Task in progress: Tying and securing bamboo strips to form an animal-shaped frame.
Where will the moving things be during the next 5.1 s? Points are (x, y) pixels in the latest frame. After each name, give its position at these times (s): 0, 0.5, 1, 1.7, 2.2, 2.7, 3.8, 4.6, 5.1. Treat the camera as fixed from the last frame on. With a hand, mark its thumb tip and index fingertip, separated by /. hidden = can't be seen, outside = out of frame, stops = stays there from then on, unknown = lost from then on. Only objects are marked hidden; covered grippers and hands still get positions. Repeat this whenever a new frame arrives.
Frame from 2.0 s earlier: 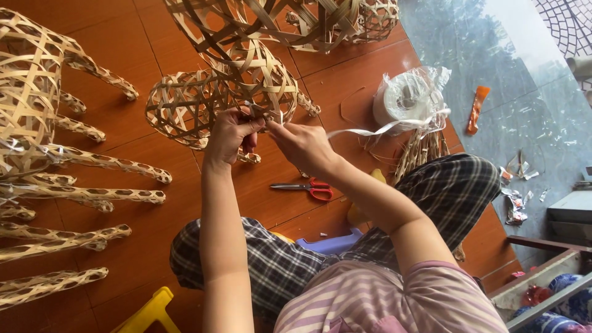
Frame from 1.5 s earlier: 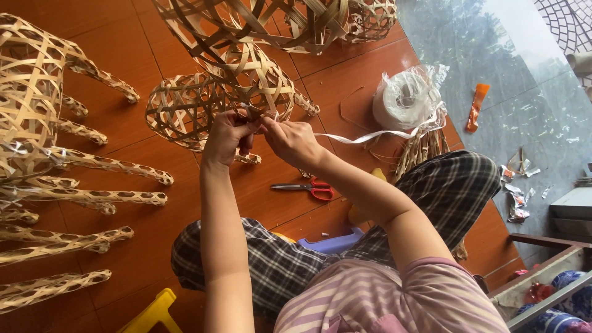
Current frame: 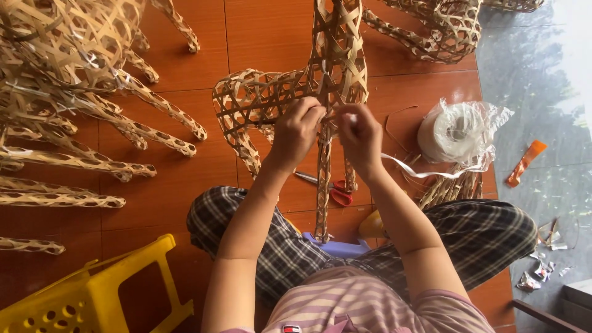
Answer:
woven bamboo animal frame: (310, 88) (309, 92) (301, 94) (294, 95) (290, 98) (290, 101) (296, 114) (294, 103) (288, 100)
white plastic tying ribbon: (405, 168) (414, 144) (405, 148) (360, 147) (364, 139) (356, 146) (361, 159) (422, 139) (385, 106)
left hand: (320, 109)/(322, 109) (341, 120)/(328, 131) (338, 112)/(333, 111) (340, 113)/(332, 118) (325, 109)/(321, 105) (321, 122)/(314, 131) (316, 145)/(318, 144) (330, 125)/(327, 124) (320, 114)/(321, 109)
right hand: (339, 116)/(338, 114) (350, 107)/(352, 108) (337, 128)/(335, 124) (338, 118)/(342, 113) (329, 107)/(326, 101) (337, 108)/(337, 106) (355, 130)/(356, 131) (360, 106)/(350, 100) (322, 125)/(321, 117)

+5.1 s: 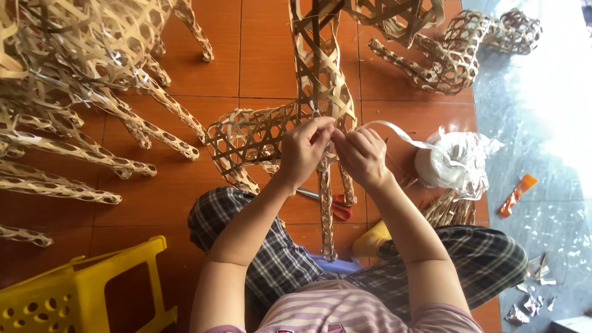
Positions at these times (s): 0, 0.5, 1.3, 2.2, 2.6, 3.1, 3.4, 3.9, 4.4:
woven bamboo animal frame: (303, 113) (309, 108) (320, 112) (313, 79) (312, 82) (299, 83) (298, 79) (307, 77) (314, 85)
white plastic tying ribbon: (393, 128) (427, 180) (362, 116) (383, 147) (383, 147) (365, 152) (368, 152) (338, 149) (389, 166)
red-handled scissors: (334, 204) (334, 204) (334, 204) (336, 198) (334, 203) (331, 210) (334, 219) (353, 154) (360, 192)
left hand: (332, 129)/(333, 124) (335, 131)/(331, 124) (352, 182)/(326, 187) (336, 135)/(330, 123) (323, 144)/(307, 144) (318, 105)/(311, 117) (312, 110)/(313, 112) (321, 119)/(322, 124) (320, 140)/(314, 128)
right hand: (333, 139)/(333, 132) (339, 138)/(336, 134) (375, 114)/(366, 117) (338, 218)/(336, 202) (339, 215)/(337, 202) (334, 217)/(339, 208) (338, 227)/(334, 226) (353, 169)/(345, 163) (367, 204)/(355, 208)

